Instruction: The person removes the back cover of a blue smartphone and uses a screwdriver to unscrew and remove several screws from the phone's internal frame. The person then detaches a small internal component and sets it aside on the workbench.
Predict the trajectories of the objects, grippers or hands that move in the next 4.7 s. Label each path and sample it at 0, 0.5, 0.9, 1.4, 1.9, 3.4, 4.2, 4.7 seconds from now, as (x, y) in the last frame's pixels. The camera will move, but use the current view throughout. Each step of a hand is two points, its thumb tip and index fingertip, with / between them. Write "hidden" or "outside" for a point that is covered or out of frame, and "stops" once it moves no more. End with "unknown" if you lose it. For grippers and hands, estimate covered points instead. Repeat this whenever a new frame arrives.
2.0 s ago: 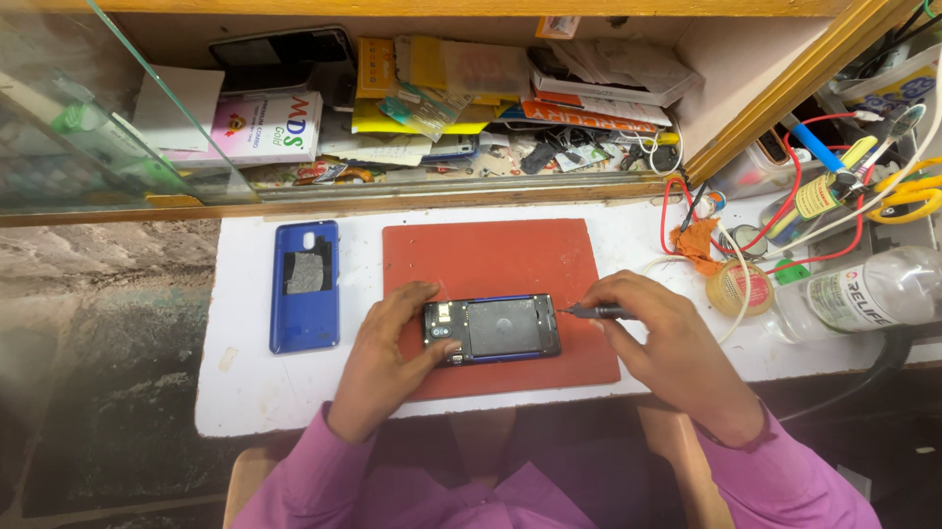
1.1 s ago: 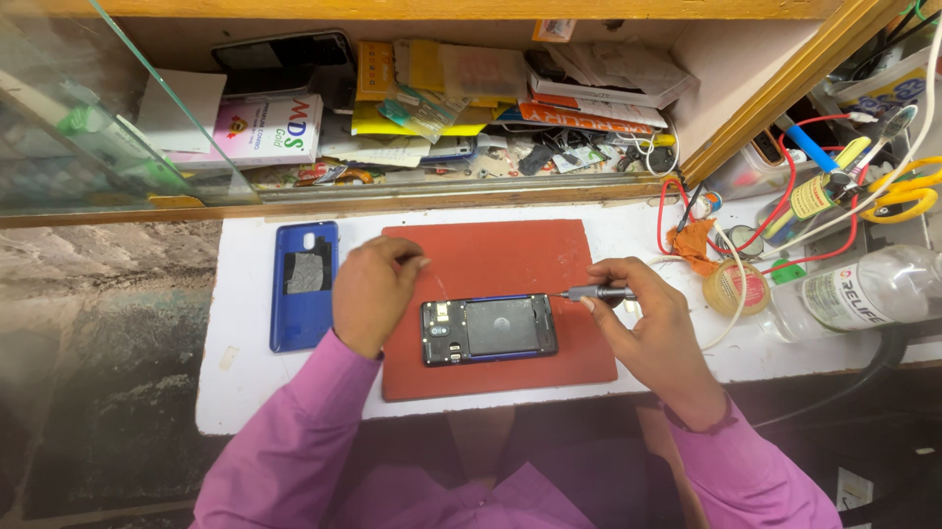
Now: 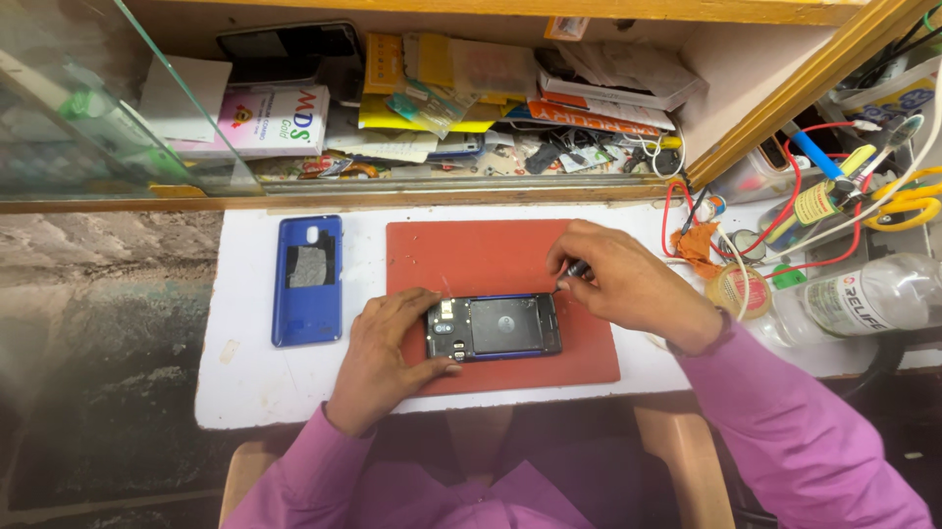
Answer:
silver precision screwdriver: (574, 273) (576, 272) (564, 276) (572, 273) (582, 276) (640, 317) (601, 345) (586, 341)
left hand: (457, 370)/(436, 295) (455, 372)/(433, 295) (454, 372)/(433, 297) (455, 374)/(434, 298) (456, 374)/(435, 298) (549, 281)/(538, 277) (401, 244)/(390, 249) (399, 242)/(392, 245)
right hand: (560, 283)/(555, 269) (556, 278)/(572, 252) (557, 258)/(573, 253) (560, 268)/(579, 252) (558, 285)/(579, 255) (628, 326)/(637, 303) (595, 357)/(598, 326) (573, 353)/(574, 327)

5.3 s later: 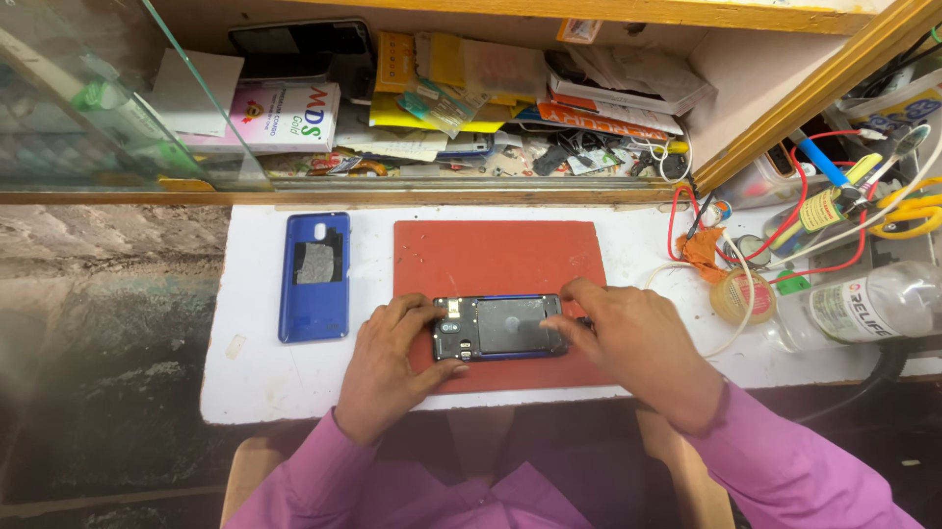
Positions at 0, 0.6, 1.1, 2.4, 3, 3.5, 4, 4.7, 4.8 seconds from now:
silver precision screwdriver: (581, 323) (574, 331) (574, 337) (633, 340) (630, 349) (635, 351) (638, 348) (632, 334) (633, 332)
left hand: (461, 372)/(440, 314) (457, 371)/(439, 314) (459, 372)/(439, 315) (552, 354)/(547, 346) (558, 347)/(544, 340) (554, 340)/(545, 335) (545, 309)/(538, 315) (521, 293)/(519, 282) (510, 294)/(501, 277)
right hand: (561, 328)/(576, 304) (557, 344)/(563, 305) (555, 362)/(558, 304) (625, 351)/(629, 327) (617, 360)/(627, 331) (623, 363)/(635, 332) (628, 360)/(640, 328) (625, 342)/(640, 316) (626, 341)/(641, 315)

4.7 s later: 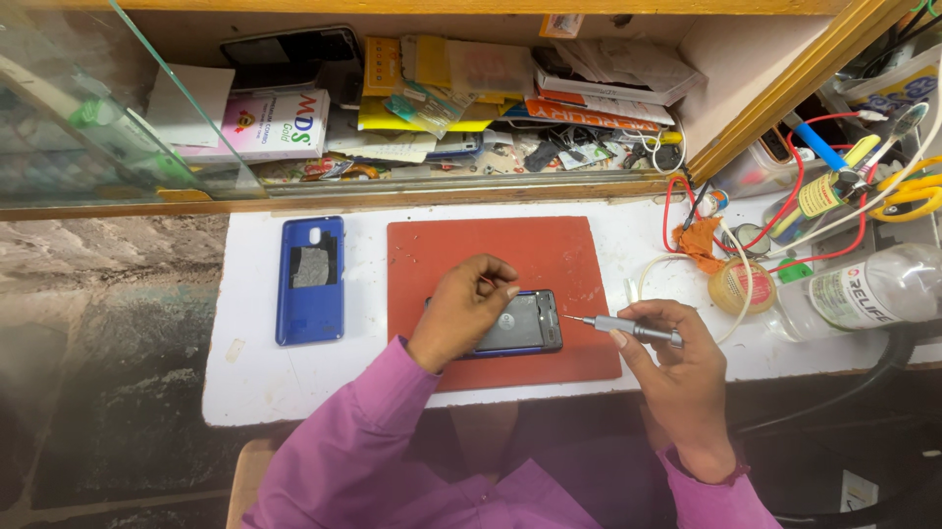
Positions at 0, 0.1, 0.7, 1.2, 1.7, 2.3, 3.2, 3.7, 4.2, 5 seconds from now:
silver precision screwdriver: (627, 328) (628, 325) (613, 326) (618, 325) (619, 325) (617, 323) (621, 323) (623, 325) (612, 327) (591, 317)
left hand: (515, 289)/(514, 279) (505, 291)/(496, 274) (402, 259)/(395, 254) (419, 310)/(416, 306) (408, 252)/(403, 253) (392, 221)/(408, 250) (385, 242)/(385, 244) (384, 276)/(395, 240) (386, 289)/(390, 258) (432, 338)/(425, 309)
right hand: (620, 336)/(635, 309) (621, 335)/(636, 308) (605, 337)/(616, 308) (609, 337)/(619, 308) (609, 336)/(622, 307) (609, 335)/(622, 304) (614, 334)/(628, 303) (616, 335)/(628, 307) (601, 336)/(612, 306) (581, 327)/(588, 291)

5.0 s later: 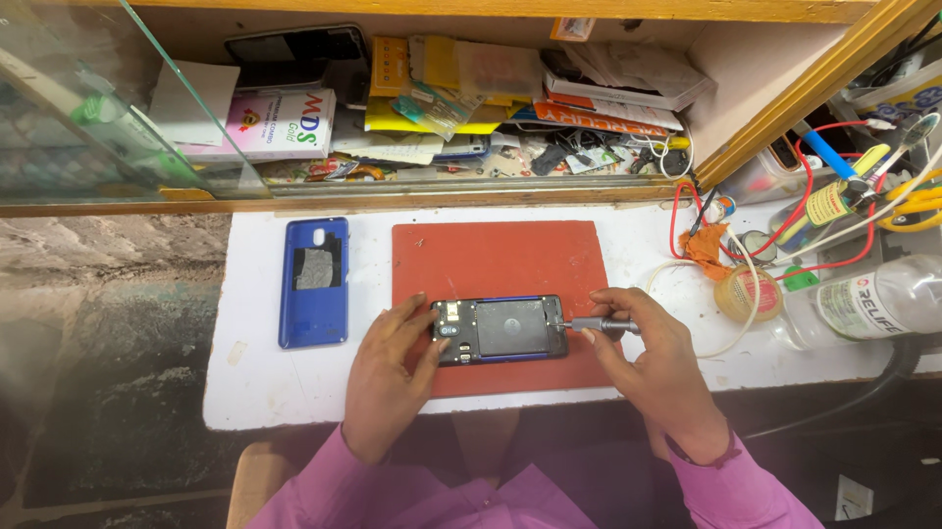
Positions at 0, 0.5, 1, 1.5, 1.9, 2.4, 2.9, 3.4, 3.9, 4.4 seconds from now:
silver precision screwdriver: (601, 325) (571, 315) (558, 287) (561, 302) (558, 312) (562, 313) (468, 407) (527, 442) (591, 480) (587, 316)
left hand: (440, 342)/(432, 314) (454, 342)/(448, 300) (452, 336)/(453, 298) (453, 338)/(452, 299) (453, 338)/(452, 299) (453, 339)/(454, 299) (452, 367)/(454, 326) (469, 452)/(472, 438) (542, 495)/(571, 450) (540, 323)/(553, 311)
right hand: (590, 334)/(597, 298) (553, 329)/(561, 294) (547, 294)/(554, 281) (552, 319)/(548, 293) (558, 320)/(539, 297) (563, 314)/(558, 304) (523, 373)/(514, 344) (467, 463)/(464, 428) (597, 431)/(580, 424) (603, 321)/(646, 268)

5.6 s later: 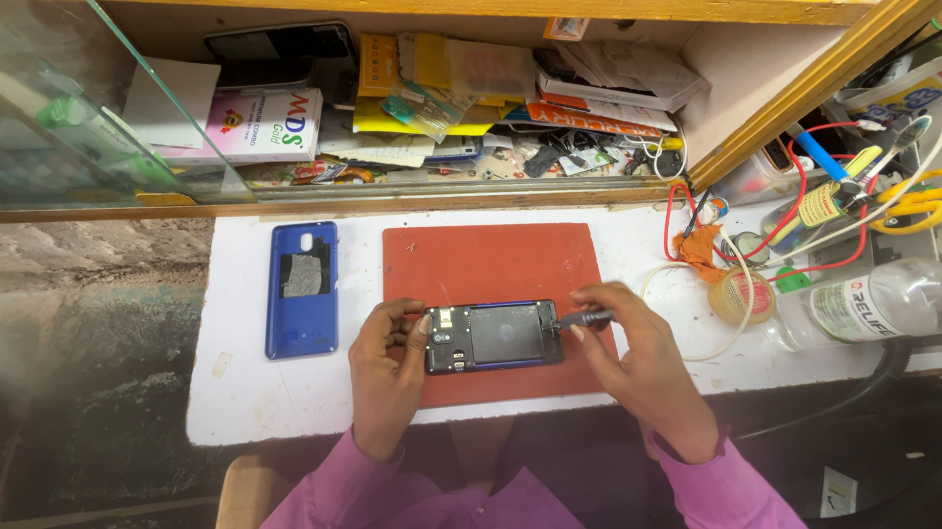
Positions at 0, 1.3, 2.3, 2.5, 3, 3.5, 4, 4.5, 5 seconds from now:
silver precision screwdriver: (583, 319) (588, 317) (596, 291) (595, 291) (595, 290) (590, 291) (563, 283) stops
left hand: (424, 320)/(422, 309) (519, 342)/(509, 318) (417, 267)/(407, 264) stops
right hand: (576, 330)/(576, 296) (585, 329)/(585, 305) (584, 301)/(623, 267) (584, 300)/(621, 264) (583, 299)/(618, 266) (579, 302)/(609, 266) (553, 295)/(575, 259) (544, 293)/(576, 254) (544, 300)/(577, 254)

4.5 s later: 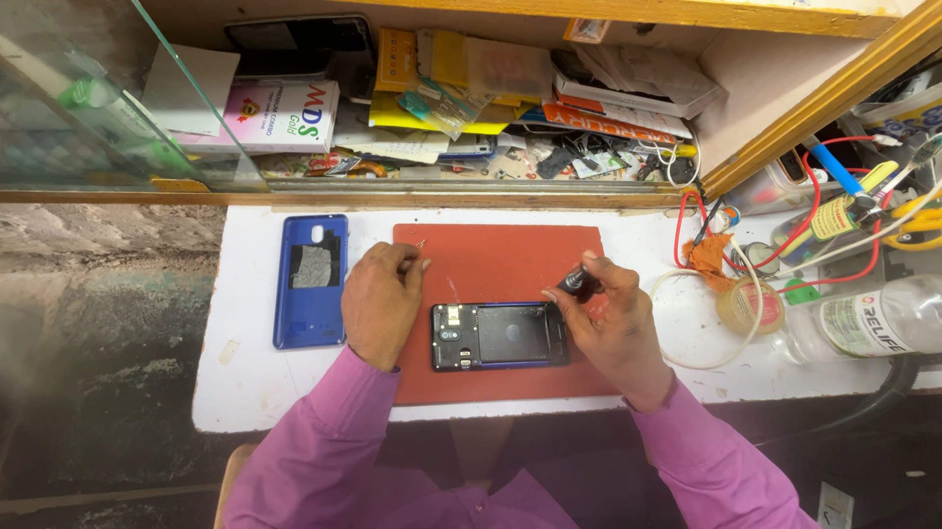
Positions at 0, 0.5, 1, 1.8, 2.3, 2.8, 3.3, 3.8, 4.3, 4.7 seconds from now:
left hand: (425, 262)/(415, 259) (425, 261)/(417, 259) (425, 262)/(417, 259) (424, 261)/(416, 260) (451, 381)/(441, 305) (453, 382)/(442, 303) (452, 384)/(442, 302) stops
right hand: (555, 295)/(589, 257) (554, 302)/(591, 257) (558, 296)/(582, 260) (562, 296)/(584, 256) (566, 302)/(578, 267) (553, 308)/(571, 265) (551, 297)/(577, 254) (569, 291)/(578, 262) (558, 292)/(572, 274) (551, 302)/(549, 284)

